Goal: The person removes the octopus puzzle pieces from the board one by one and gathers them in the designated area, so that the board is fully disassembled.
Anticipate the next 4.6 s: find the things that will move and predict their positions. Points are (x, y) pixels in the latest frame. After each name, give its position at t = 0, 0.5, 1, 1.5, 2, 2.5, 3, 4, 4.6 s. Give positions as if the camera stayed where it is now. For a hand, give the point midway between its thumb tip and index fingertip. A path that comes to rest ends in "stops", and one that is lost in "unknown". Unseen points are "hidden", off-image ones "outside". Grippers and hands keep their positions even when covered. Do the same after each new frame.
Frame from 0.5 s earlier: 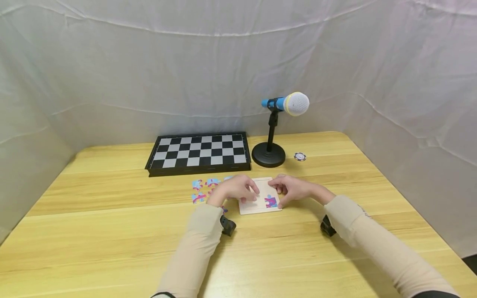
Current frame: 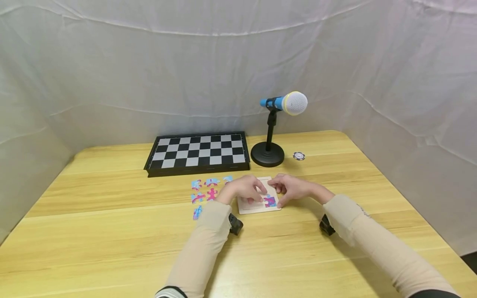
purple and blue corner puzzle piece: (270, 201) (270, 201) (270, 201) (270, 200) (263, 199) (247, 198) (234, 202) (233, 211) (233, 211)
left hand: (265, 197) (268, 197) (268, 195) (267, 195) (262, 192) (247, 191) (234, 197) (231, 200) (230, 205)

